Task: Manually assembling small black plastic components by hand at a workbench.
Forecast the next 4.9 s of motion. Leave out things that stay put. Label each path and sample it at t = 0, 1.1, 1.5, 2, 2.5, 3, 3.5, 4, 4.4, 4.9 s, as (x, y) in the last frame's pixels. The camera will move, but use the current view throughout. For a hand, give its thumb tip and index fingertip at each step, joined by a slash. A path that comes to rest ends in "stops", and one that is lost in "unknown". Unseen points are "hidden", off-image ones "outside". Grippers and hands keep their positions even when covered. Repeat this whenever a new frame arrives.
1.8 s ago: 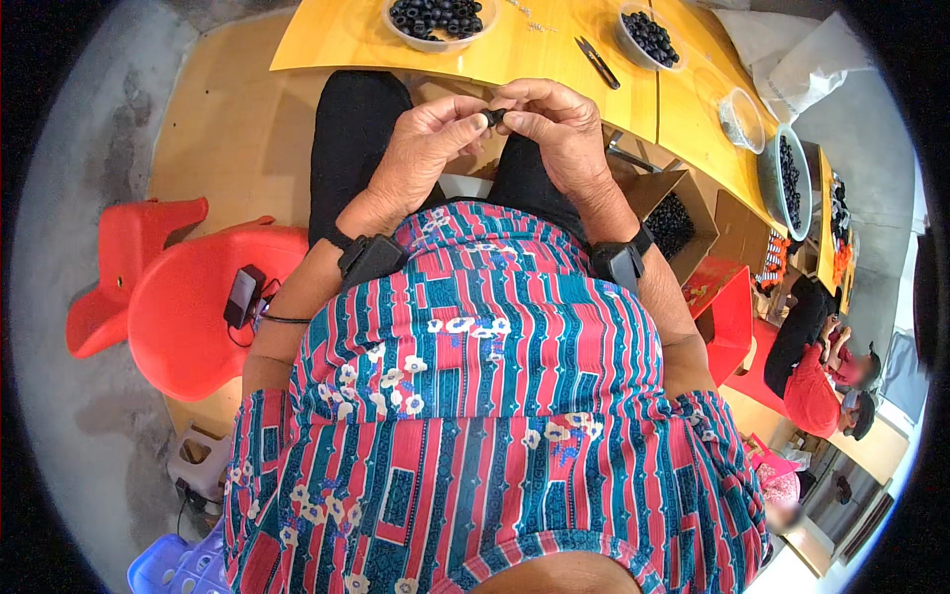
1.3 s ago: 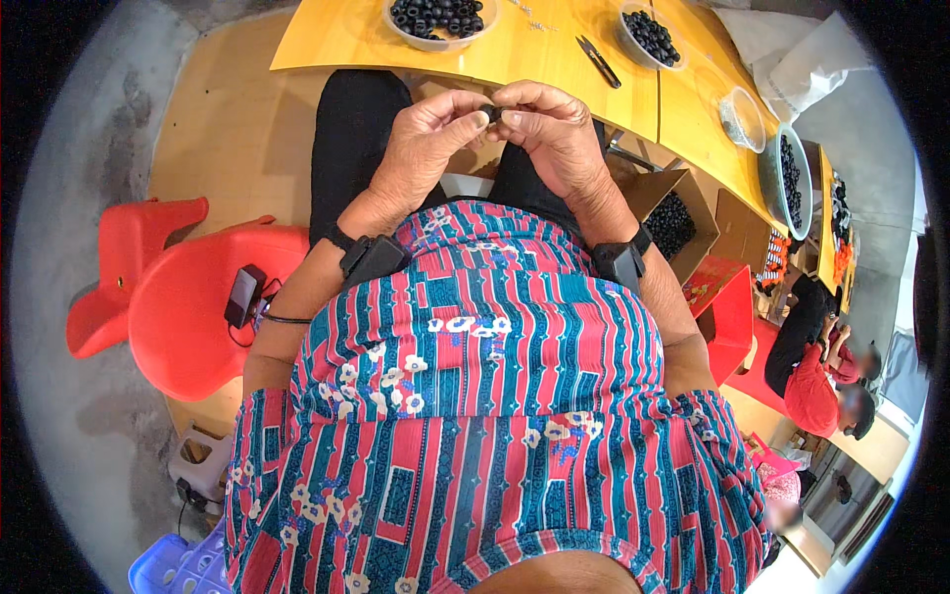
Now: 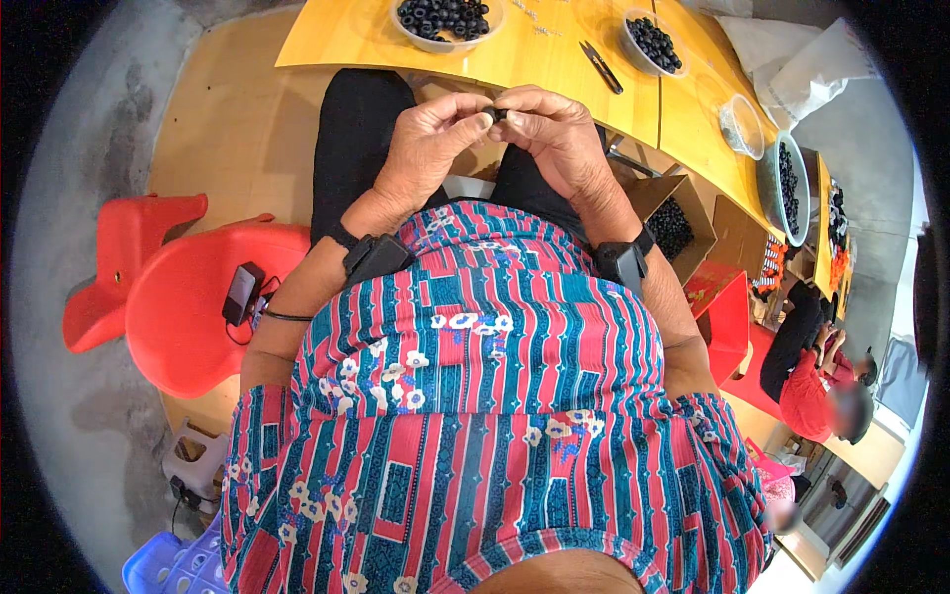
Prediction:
left hand: (484, 119)/(492, 109) (480, 112)/(489, 105) (480, 114)/(488, 102) (486, 120)/(493, 107) (482, 132)/(489, 116) (494, 146)/(493, 110) (498, 138)/(503, 120) (491, 127)/(496, 107) (489, 122)/(490, 100) (495, 119)/(498, 110)
right hand: (514, 116)/(502, 104) (507, 110)/(497, 96) (506, 108)/(492, 86) (515, 111)/(489, 86) (511, 124)/(487, 92) (493, 144)/(487, 99) (496, 138)/(490, 110) (491, 124)/(481, 103) (509, 114)/(498, 96) (505, 121)/(492, 98)

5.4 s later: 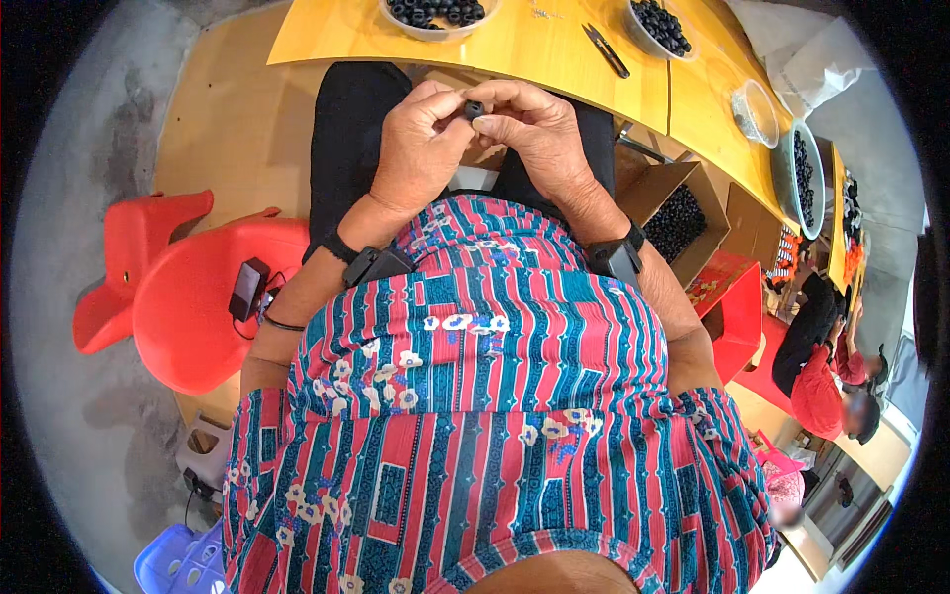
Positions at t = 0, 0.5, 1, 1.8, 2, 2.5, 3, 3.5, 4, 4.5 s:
black round plastic housing: (473, 110) (500, 111) (505, 109) (512, 111) (523, 109) (569, 62) (598, 71) (648, 79) hidden hidden
left hand: (470, 121)/(474, 108) (481, 113)/(502, 96) (486, 118)/(496, 97) (493, 123)/(498, 95) (500, 120)/(508, 91) (456, 99)/(459, 81) (443, 121)/(447, 106) (458, 113)/(462, 98) (510, 98)/(511, 83) (567, 90)/(567, 77)
right hand: (478, 124)/(470, 98) (500, 123)/(496, 98) (504, 123)/(503, 98) (509, 121)/(510, 103) (522, 118)/(521, 92) (563, 81)/(561, 53) (598, 80)/(575, 68) (642, 82)/(636, 79) (757, 111)/(756, 109) (783, 130)/(780, 127)

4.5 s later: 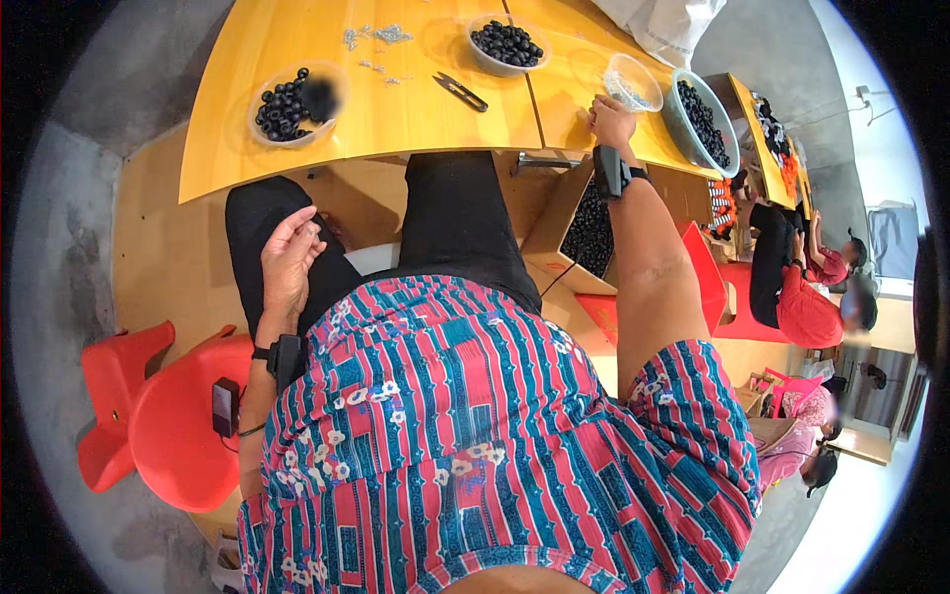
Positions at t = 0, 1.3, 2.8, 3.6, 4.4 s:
left hand: (308, 227)/(312, 210) (342, 215)/(345, 198) unknown
right hand: (590, 100)/(589, 97) (607, 104)/(611, 105) (469, 65)/(473, 54) (344, 68)/(347, 65) (412, 195)/(415, 179)

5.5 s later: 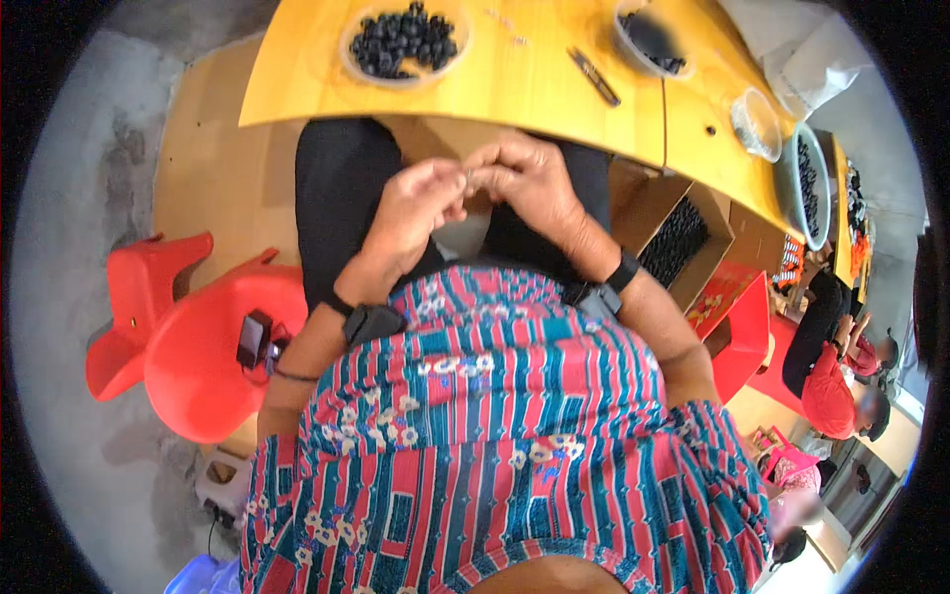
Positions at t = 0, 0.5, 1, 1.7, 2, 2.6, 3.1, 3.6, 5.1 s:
tiny metal spring: (466, 175) (463, 154) (444, 154) (417, 166) hidden hidden hidden (426, 201) (453, 193)
black round plastic housing: hidden hidden hidden hidden hidden (392, 85) hidden hidden (427, 209)
left hand: (455, 183)/(461, 182) (458, 165)/(461, 162) (430, 154)/(433, 158) (406, 166)/(412, 171) (399, 176)/(407, 179) (377, 190)/(387, 192) (373, 193)/(387, 190) (420, 204)/(430, 203) (421, 214)/(429, 196)
right hand: (471, 183)/(469, 176) (474, 154)/(470, 153) (524, 37)/(523, 37) (445, 19)/(438, 18) (437, 39)/(431, 36) (414, 81)/(415, 72) (403, 224)/(393, 218) (436, 207)/(426, 198) (457, 194)/(455, 189)

